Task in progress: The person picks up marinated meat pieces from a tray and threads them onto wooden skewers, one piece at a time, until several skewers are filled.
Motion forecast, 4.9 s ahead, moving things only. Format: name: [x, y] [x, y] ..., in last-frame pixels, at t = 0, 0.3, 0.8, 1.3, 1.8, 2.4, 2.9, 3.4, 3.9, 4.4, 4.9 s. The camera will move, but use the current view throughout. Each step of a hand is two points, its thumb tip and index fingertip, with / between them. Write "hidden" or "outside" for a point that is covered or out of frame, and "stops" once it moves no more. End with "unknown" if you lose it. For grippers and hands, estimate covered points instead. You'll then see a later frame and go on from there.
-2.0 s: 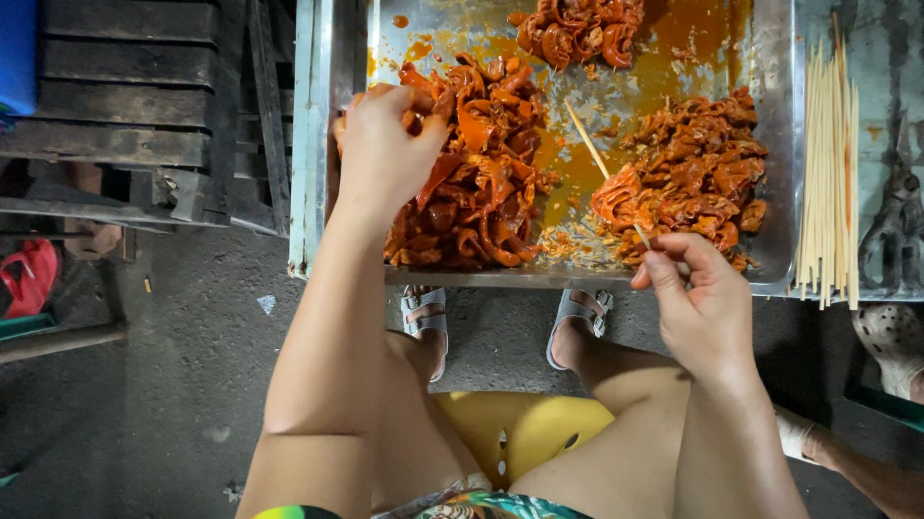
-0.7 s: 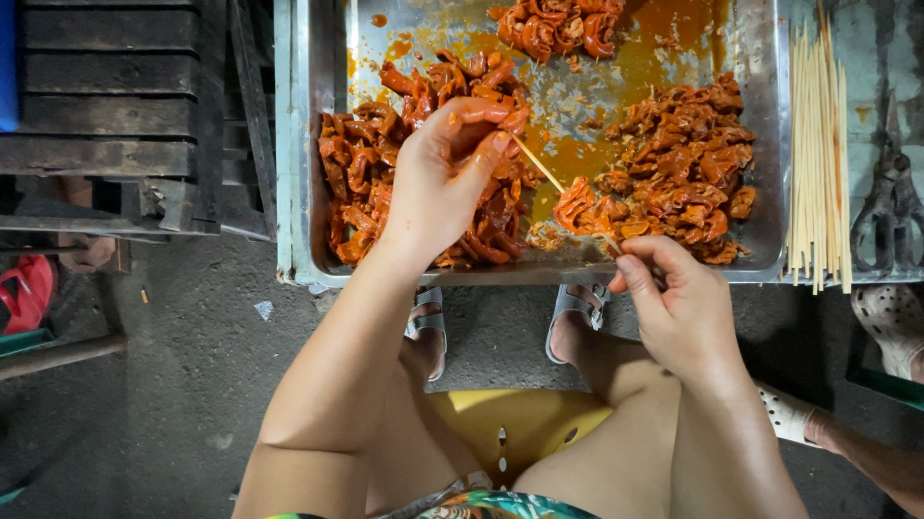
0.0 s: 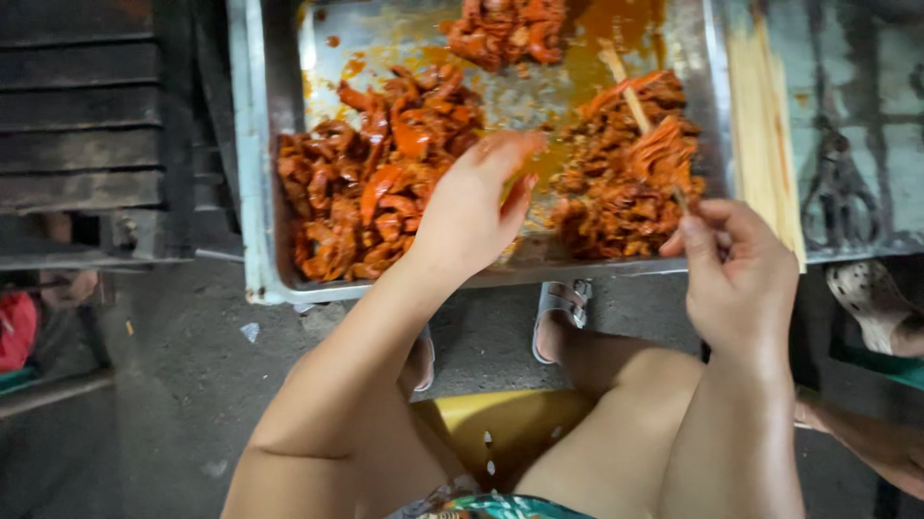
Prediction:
wooden skewer with marinated meat: [654, 147] [681, 126] [631, 153] [568, 199] [573, 198] [633, 164] [649, 150] [650, 145] [614, 178] [575, 202] [574, 200]
thin marinated meat strip: [624, 89] [665, 70] [603, 101] [530, 165] [534, 159] [603, 118] [623, 106] [628, 99] [577, 137] [540, 171] [537, 168]
small marinated meat piece: hidden [576, 152] [518, 134] [493, 127] [501, 141] [594, 107] [614, 92] [618, 82] [568, 126] [530, 160] [527, 158]
marinated meat chunk: hidden hidden hidden hidden hidden hidden hidden [589, 219] [515, 149] [501, 143] [508, 150]
left hand: [529, 178]/[534, 134] [569, 174]/[571, 158] [526, 132]/[526, 102] [467, 123]/[469, 111] [498, 147]/[501, 124] [553, 189]/[562, 158] [560, 180]/[550, 181] [602, 233]/[588, 215] [494, 150]/[490, 135] [482, 143]/[477, 124] [496, 149]/[498, 132]
right hand: [685, 221]/[686, 212] [713, 216]/[717, 203] [679, 227]/[678, 216] [631, 251]/[628, 242] [631, 251]/[628, 243] [681, 235]/[680, 223] [695, 230]/[692, 220] [696, 226]/[696, 216] [674, 248]/[670, 235] [643, 259]/[637, 249] [641, 256]/[635, 244]

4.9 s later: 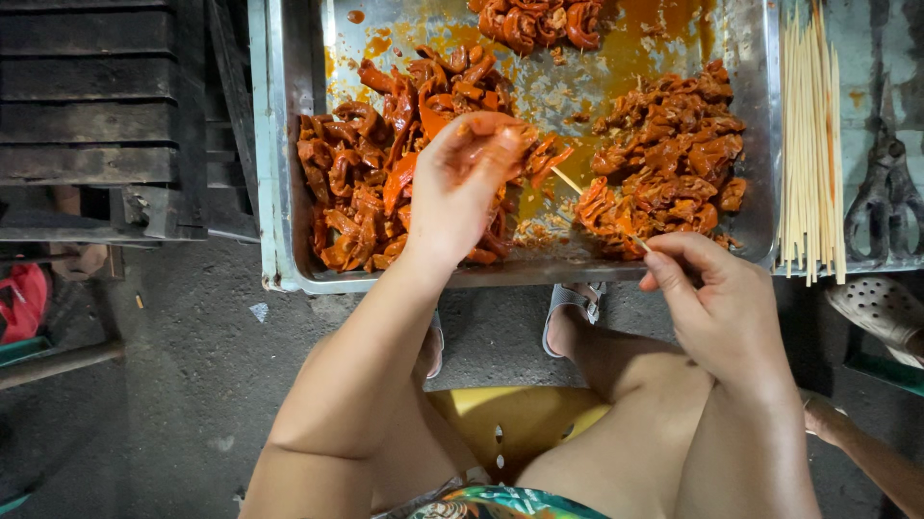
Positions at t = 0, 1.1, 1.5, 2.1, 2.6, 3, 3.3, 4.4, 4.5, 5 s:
wooden skewer with marinated meat: [588, 199] [594, 193] [594, 192] [585, 197] [591, 193] [614, 173] [612, 175] [595, 185] [632, 164] [677, 142]
thin marinated meat strip: [552, 164] [564, 156] [572, 155] [563, 162] hidden hidden hidden hidden hidden hidden
marinated meat chunk: [523, 144] [549, 142] [557, 144] [547, 153] hidden hidden hidden hidden hidden hidden
smooth orange meat strip: hidden [498, 157] [522, 123] [531, 125] [562, 160] [598, 146] [596, 149] hidden hidden hidden
long orange meat strip: hidden hidden hidden hidden hidden [465, 203] [486, 182] [555, 145] [592, 125] [647, 93]
left hand: [510, 143]/[513, 126] [526, 150]/[520, 113] [517, 144]/[513, 107] [514, 139]/[522, 118] [547, 172]/[561, 140] [467, 251]/[480, 247] [492, 201]/[491, 193] [534, 183]/[538, 120] [541, 186]/[538, 126] [585, 227]/[592, 225]
right hand: [654, 259]/[649, 246] [651, 259]/[648, 244] [651, 263]/[648, 247] [641, 262]/[640, 247] [640, 261]/[641, 246] [664, 253]/[665, 237] [665, 254]/[665, 238] [657, 257]/[656, 243] [687, 246]/[686, 229] [718, 234]/[719, 221]

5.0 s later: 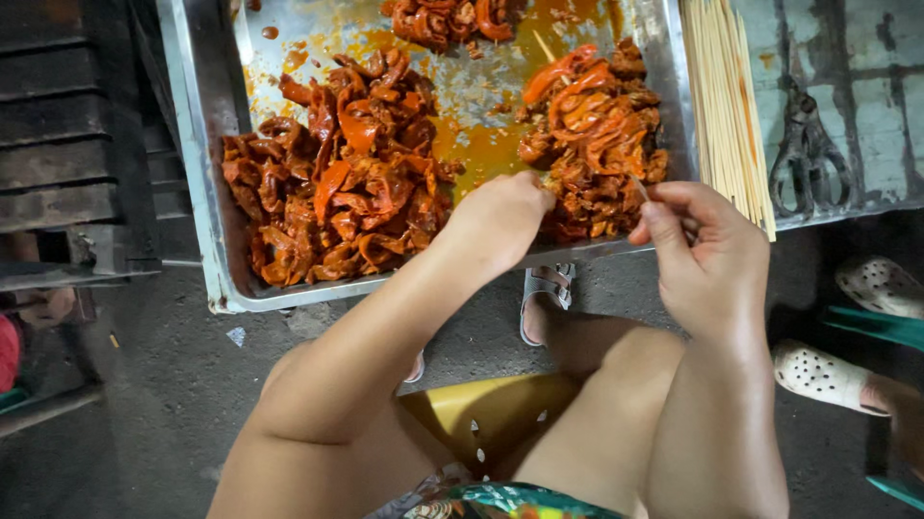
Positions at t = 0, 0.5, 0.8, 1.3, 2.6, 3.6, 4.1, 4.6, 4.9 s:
wooden skewer with marinated meat: [596, 120] [592, 126] [574, 147] [529, 185] [517, 187] [611, 115] [562, 177] [536, 193] [529, 197]
long orange meat strip: [559, 74] [554, 81] [528, 108] [487, 155] hidden hidden hidden hidden hidden
small marinated meat piece: [543, 185] [512, 179] [466, 146] [439, 124] [457, 146] hidden hidden hidden hidden
ragged marinated meat piece: hidden hidden hidden hidden hidden [532, 184] [444, 146] [440, 142] [435, 143]
left hand: [529, 215]/[537, 212] [504, 178]/[502, 159] [443, 146]/[458, 125] [419, 128]/[424, 109] [451, 138]/[441, 118] [519, 189]/[527, 170] [432, 152]/[435, 121] [418, 142]/[426, 121] [416, 138]/[426, 110]
right hand: [649, 207]/[649, 194] [647, 213]/[646, 197] [638, 225]/[638, 209] [601, 246]/[598, 231] [587, 246]/[583, 234] [664, 207]/[664, 194] [631, 240]/[630, 224] [611, 249]/[606, 234] [605, 251]/[601, 236]

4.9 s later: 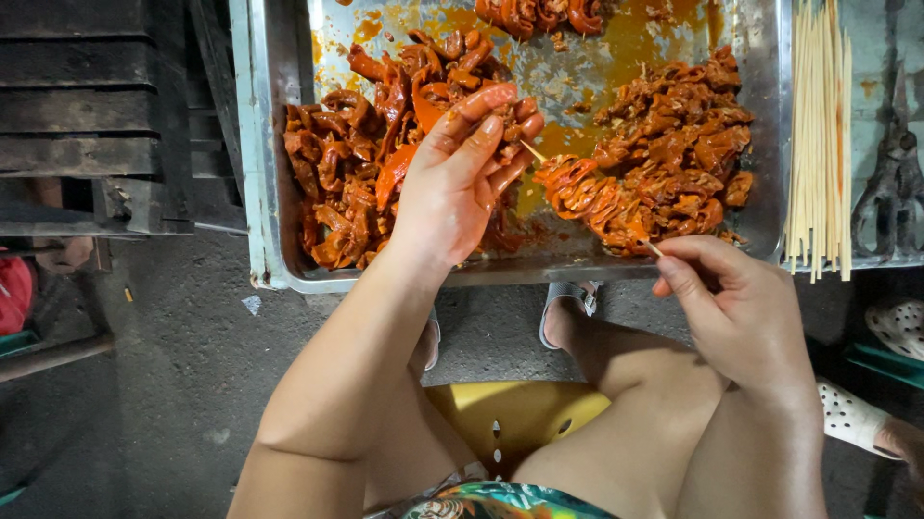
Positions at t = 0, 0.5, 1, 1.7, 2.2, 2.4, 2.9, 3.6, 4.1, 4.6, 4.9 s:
wooden skewer with marinated meat: [591, 198] [588, 196] [592, 194] [585, 198] [585, 200] [586, 196] [588, 198] [583, 198] [583, 197] [601, 187] [615, 176]
ragged marinated meat piece: [508, 130] [521, 140] [522, 129] [513, 127] [519, 133] [525, 134] [524, 138] [516, 144] [529, 141] [554, 140] [570, 131]
left hand: [491, 122]/[503, 93] [511, 137]/[520, 112] [498, 138]/[497, 112] [493, 128]/[492, 103] [505, 137]/[505, 112] [513, 144]/[516, 111] [494, 136]/[494, 121] [492, 135]/[487, 121] [516, 143]/[524, 124] [520, 164]/[512, 103] [538, 165]/[542, 98]

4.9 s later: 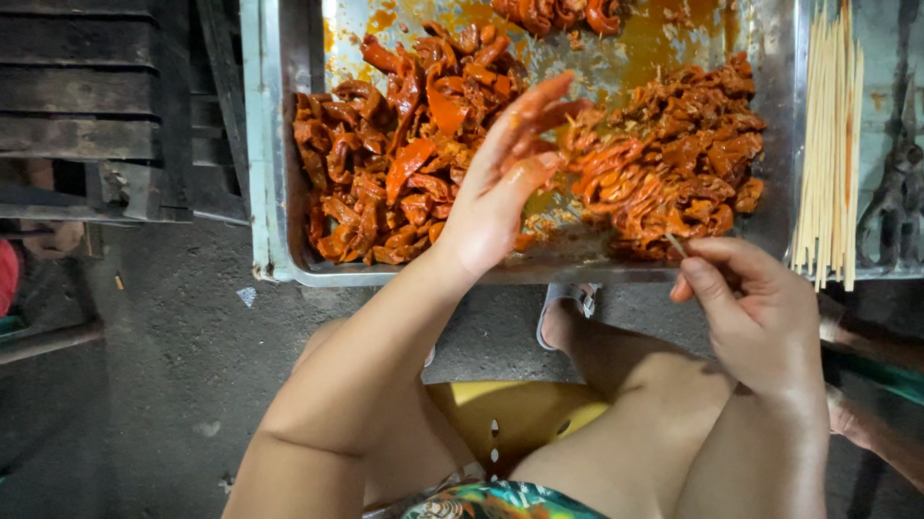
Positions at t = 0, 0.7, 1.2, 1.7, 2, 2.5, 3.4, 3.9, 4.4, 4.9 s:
wooden skewer with marinated meat: [625, 177] [683, 150] [719, 123] [693, 128] [691, 130] [694, 130] [695, 128] [697, 128] [632, 182] [605, 199]
ragged marinated meat piece: hidden hidden hidden hidden hidden [588, 215] [602, 173] [587, 151] [543, 127] [541, 122]
left hand: [552, 163]/[559, 95] [504, 122]/[505, 100] [591, 238]/[601, 220] [584, 194]/[589, 175] [601, 197]/[611, 184] [601, 228]/[605, 212] [591, 180]/[611, 162] [588, 167]/[593, 150] [518, 114]/[540, 94] [520, 118]/[525, 98]
right hand: [690, 267]/[686, 247] [735, 252]/[733, 236] [751, 231]/[757, 216] [735, 234]/[738, 218] [734, 235]/[735, 219] [735, 232]/[735, 219] [734, 231]/[735, 217] [736, 235]/[734, 221] [694, 260]/[688, 244] [678, 267]/[670, 251]

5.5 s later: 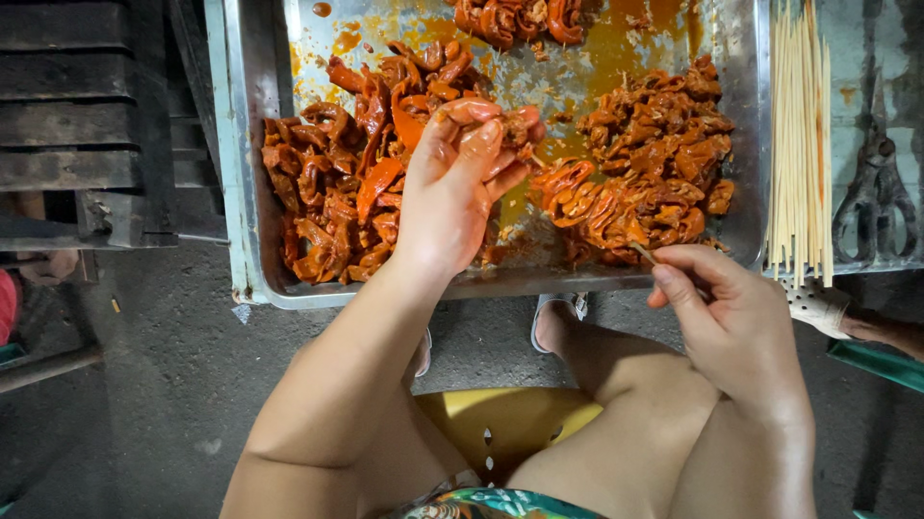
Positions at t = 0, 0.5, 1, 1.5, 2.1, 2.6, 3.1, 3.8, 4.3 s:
wooden skewer with marinated meat: [589, 205] [588, 205] [591, 205] [597, 204] [614, 183] [593, 195] [575, 198] [572, 212] [571, 178]
ragged marinated meat piece: [517, 136] [527, 142] [538, 154] [551, 162] [575, 137] [548, 152] [528, 160] hidden hidden
left hand: [485, 130]/[489, 117] [504, 146]/[501, 128] [513, 148]/[529, 139] [529, 160]/[562, 148] [532, 182]/[536, 153] [517, 155]/[513, 123] [486, 150]/[499, 133] [497, 198]/[526, 129] [508, 158]/[485, 75]
right hand: [660, 270]/[656, 253] [659, 270]/[655, 255] [661, 270]/[656, 255] [664, 265]/[660, 250] [678, 271]/[675, 250] [663, 272]/[659, 252] [654, 268]/[650, 250] [648, 268]/[642, 253] [638, 258]/[631, 245]

